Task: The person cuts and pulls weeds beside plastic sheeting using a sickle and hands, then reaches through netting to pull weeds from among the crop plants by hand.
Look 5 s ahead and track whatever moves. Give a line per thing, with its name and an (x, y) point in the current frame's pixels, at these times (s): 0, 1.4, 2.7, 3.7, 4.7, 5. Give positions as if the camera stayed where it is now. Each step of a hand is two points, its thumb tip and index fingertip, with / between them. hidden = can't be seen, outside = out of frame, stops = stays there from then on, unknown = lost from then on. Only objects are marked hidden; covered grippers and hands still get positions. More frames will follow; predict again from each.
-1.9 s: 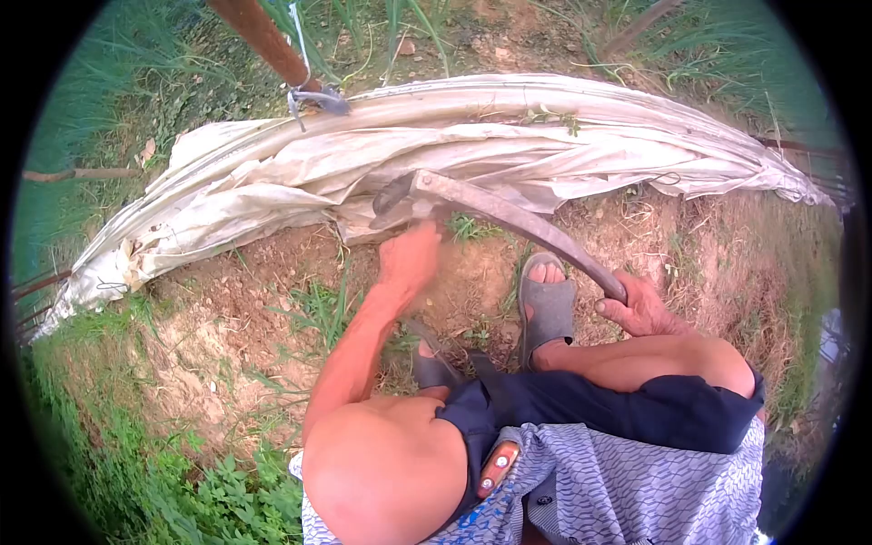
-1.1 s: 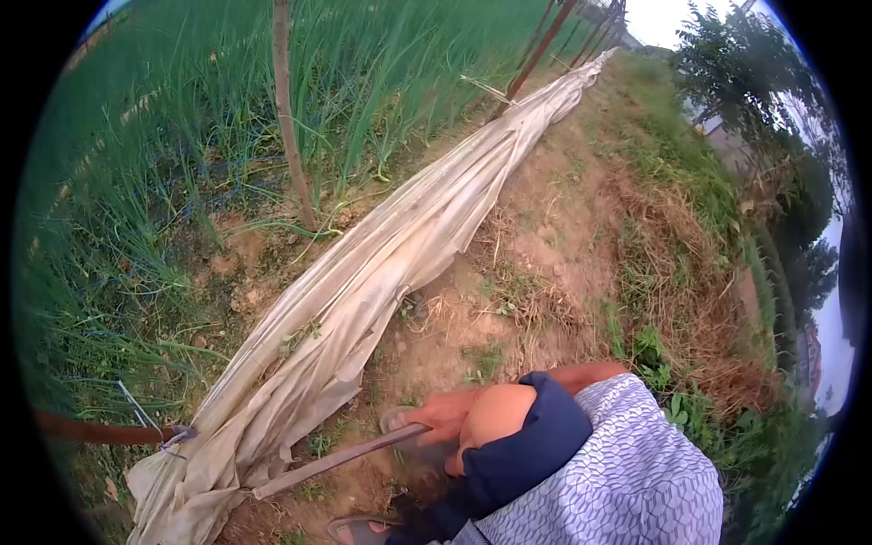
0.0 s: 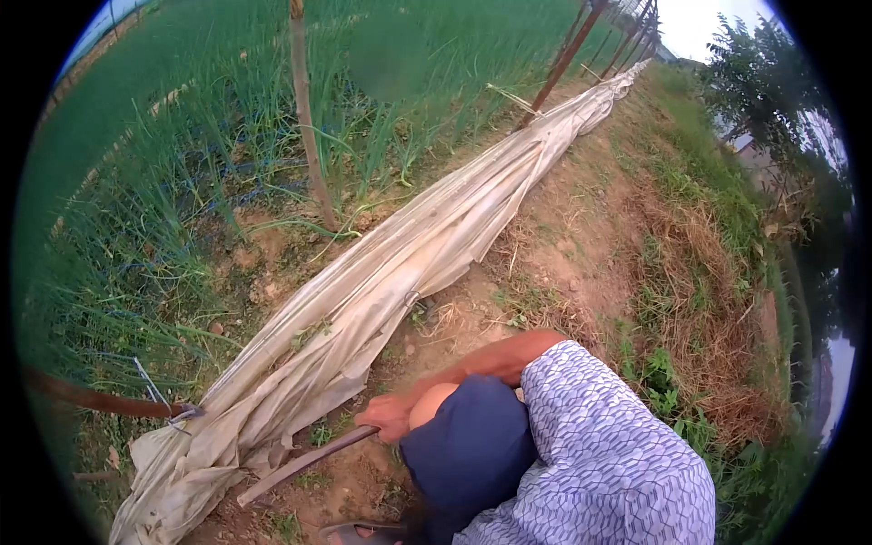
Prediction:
long-handled sickle: (302, 463) (237, 486) (190, 535) outside outside outside
left hand: (316, 492)/(312, 491) outside outside outside outside outside
right hand: (384, 433)/(370, 426) (300, 502)/(302, 487) (218, 525)/(227, 520) (242, 543)/(255, 536) outside/(240, 541) (216, 533)/(223, 527)

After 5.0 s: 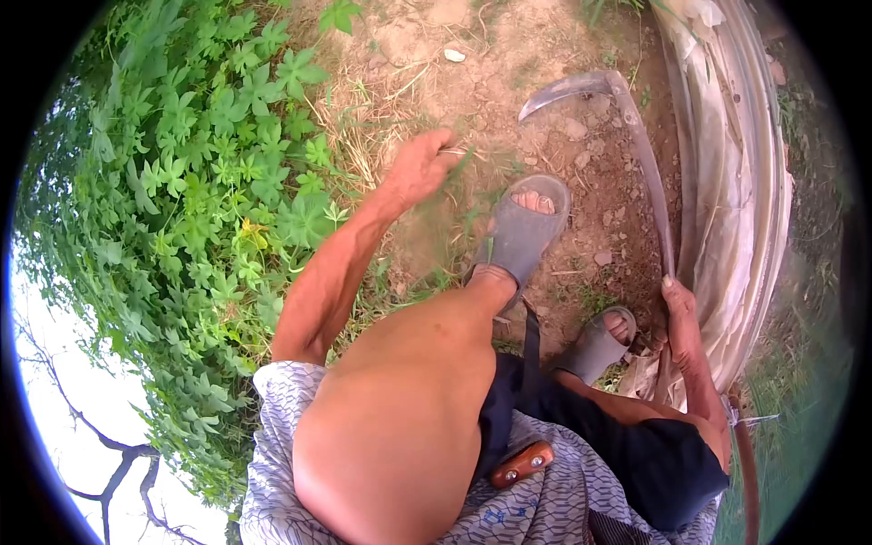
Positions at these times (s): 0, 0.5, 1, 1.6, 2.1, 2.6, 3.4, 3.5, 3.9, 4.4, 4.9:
long-handled sickle: (650, 170) (636, 174) (645, 184) (705, 186) (728, 141) (684, 50) (682, 36) (684, 50) (686, 80) (661, 25) (645, 82)
bunch of long-bladed grass weeds: (602, 5) (602, 5) (602, 5) (602, 5) outside outside outside outside outside outside outside
left hand: (457, 156)/(446, 152) (440, 181)/(438, 158) (424, 124)/(421, 125) outside outside outside outside outside (564, 12)/(563, 15) outside outside
right hand: (670, 276)/(664, 303) (649, 278)/(644, 297) (662, 296)/(658, 310) (693, 323)/(694, 334) (701, 282)/(705, 295) (661, 150)/(676, 162) (668, 135)/(685, 149) (672, 158)/(687, 174) (675, 211)/(689, 221) (633, 122)/(646, 137) (623, 189)/(634, 200)

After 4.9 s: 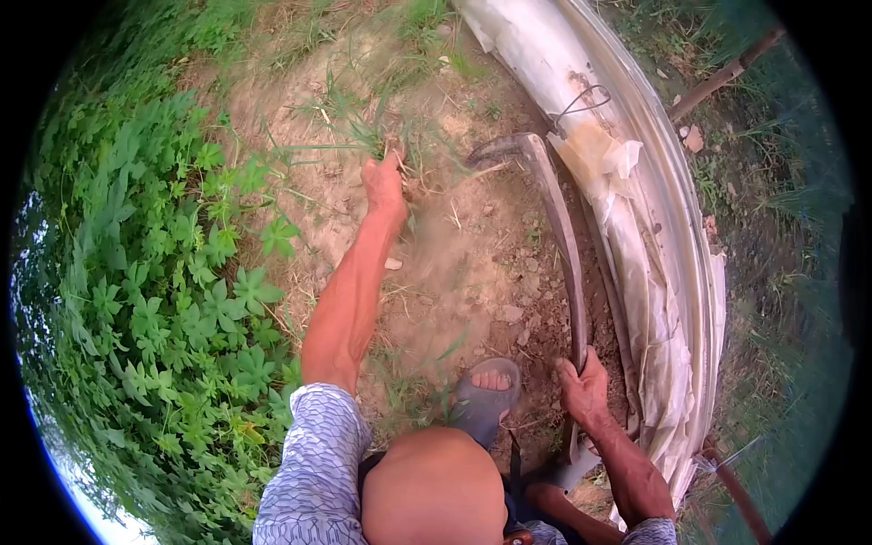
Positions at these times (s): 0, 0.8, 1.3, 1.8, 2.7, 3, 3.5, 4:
long-handled sickle: (568, 245) (553, 172) (535, 213) (561, 260) (546, 285) (442, 141) (372, 184) (412, 270)
bunch of long-bladed grass weeds: (375, 139) (466, 50) (388, 180) (476, 278) (291, 176) (286, 187) (275, 189) (281, 212)
leafy green vine: hidden hidden hidden (266, 229) (266, 229) (208, 236) (211, 238) (213, 262)
left hand: (399, 146)/(396, 146) (455, 82)/(452, 80) (397, 206)/(384, 201) (445, 306)/(443, 289) (278, 204)/(273, 196) (279, 215)/(274, 212) (278, 218)/(271, 213) (288, 233)/(269, 227)
right hand: (561, 360)/(573, 361) (535, 261)/(544, 266) (543, 314)/(550, 320) (568, 361)/(572, 374) (585, 417)/(584, 427) (467, 267)/(477, 269) (415, 281)/(428, 280) (494, 371)/(507, 362)

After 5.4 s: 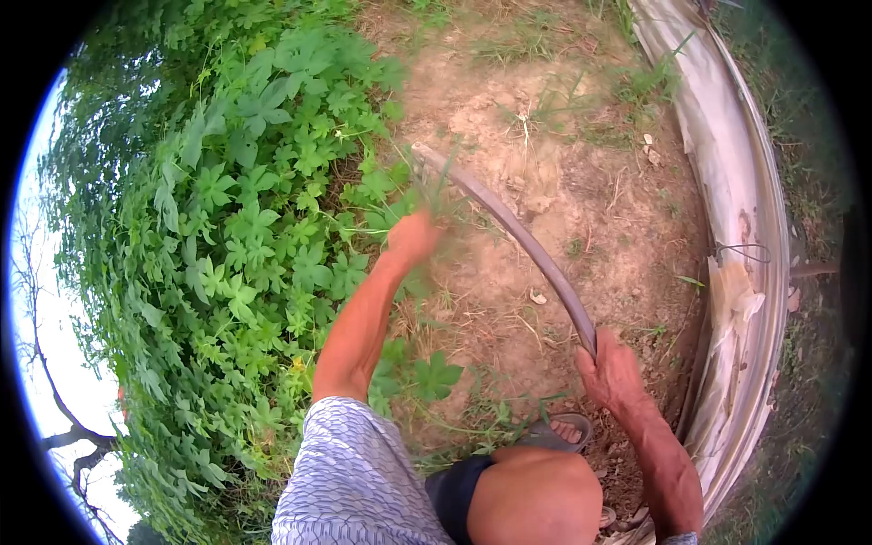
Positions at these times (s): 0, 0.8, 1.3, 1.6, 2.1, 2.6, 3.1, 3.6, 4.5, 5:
long-handled sickle: (520, 234) (458, 281) (625, 255) (650, 251) (587, 293) (445, 366) (514, 366) (602, 324) (586, 321) (646, 343)
bunch of long-bladed grass weeds: (436, 198) (431, 320) (288, 326) (258, 369) (279, 363) (308, 353) (373, 320) hidden hidden hidden
leafy green vine: (368, 218) (372, 299) (360, 317) (329, 334) (398, 337) (369, 360) (284, 319) (323, 329) (346, 356) (335, 345)
left hand: (447, 231)/(426, 224) (405, 344)/(399, 328) (278, 351)/(268, 345) (264, 395)/(255, 398) (405, 383)/(422, 357) (354, 391)/(351, 374) (216, 316)/(216, 329) (259, 368)/(245, 370) (339, 384)/(338, 374) (448, 317)/(460, 304)
right hand: (583, 353)/(600, 344) (561, 360)/(571, 346) (666, 428)/(667, 415) (668, 429)/(669, 417) (634, 444)/(637, 432) (531, 446)/(532, 439) (602, 496)/(604, 487) (627, 479)/(629, 472) (622, 480)/(627, 473) (655, 498)/(664, 486)

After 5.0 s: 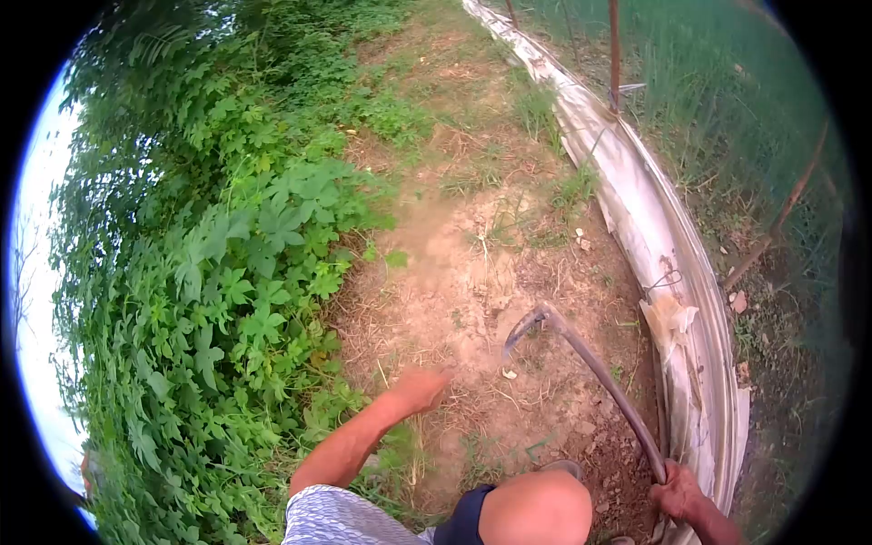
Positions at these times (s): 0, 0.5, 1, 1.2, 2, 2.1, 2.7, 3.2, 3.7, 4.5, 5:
long-handled sickle: (599, 375) (612, 446) (607, 460) (606, 447) (601, 435) (600, 436) (621, 449) (659, 425) (625, 435) (612, 433) (607, 428)
left hand: (439, 388)/(447, 377) (607, 478)/(639, 467) (599, 472)/(603, 456) (593, 458)/(595, 443) (573, 440)/(565, 427) (571, 444)/(564, 433) (605, 483)/(592, 483) (643, 438)/(630, 431) (613, 428)/(605, 422) (599, 420)/(594, 411) (595, 415)/(587, 404)
right hand: (655, 490)/(660, 479) (609, 544)/(613, 540) (618, 539)/(631, 532) (620, 524)/(636, 519) (754, 453)/(750, 454) (756, 449)/(754, 447) (751, 415)/(752, 412) (752, 411)/(751, 413) (749, 416)/(749, 412) (757, 388)/(753, 396) (752, 388)/(751, 391)

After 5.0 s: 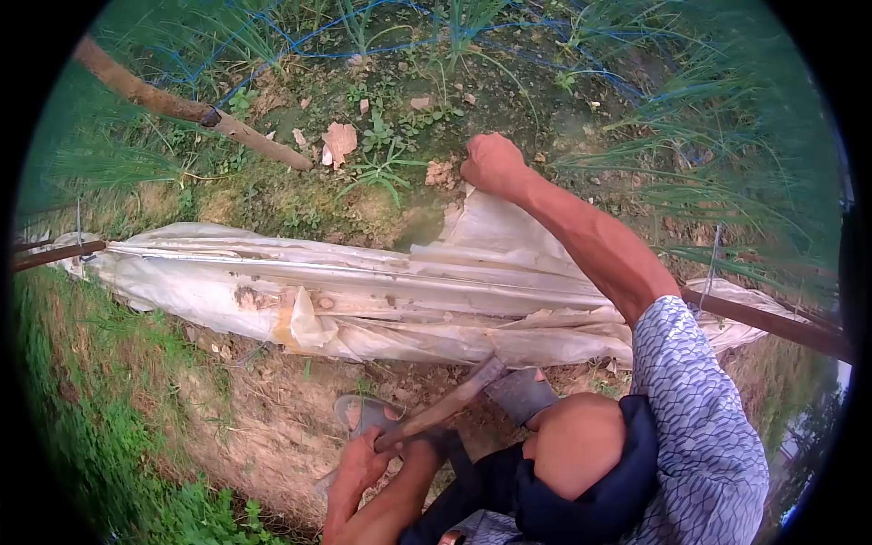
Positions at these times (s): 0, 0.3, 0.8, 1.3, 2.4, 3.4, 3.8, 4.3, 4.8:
long-handled sickle: (420, 421) (415, 421) (424, 419) (411, 417) (404, 406) (409, 405) (414, 417) stops
right hand: (477, 163)/(481, 162) (469, 177)/(472, 176) (555, 91)/(559, 91) (555, 91)/(564, 96) (530, 100)/(528, 101) (418, 118)/(422, 113) (414, 119)/(419, 116) (410, 137)/(421, 127) (404, 141)/(404, 133)

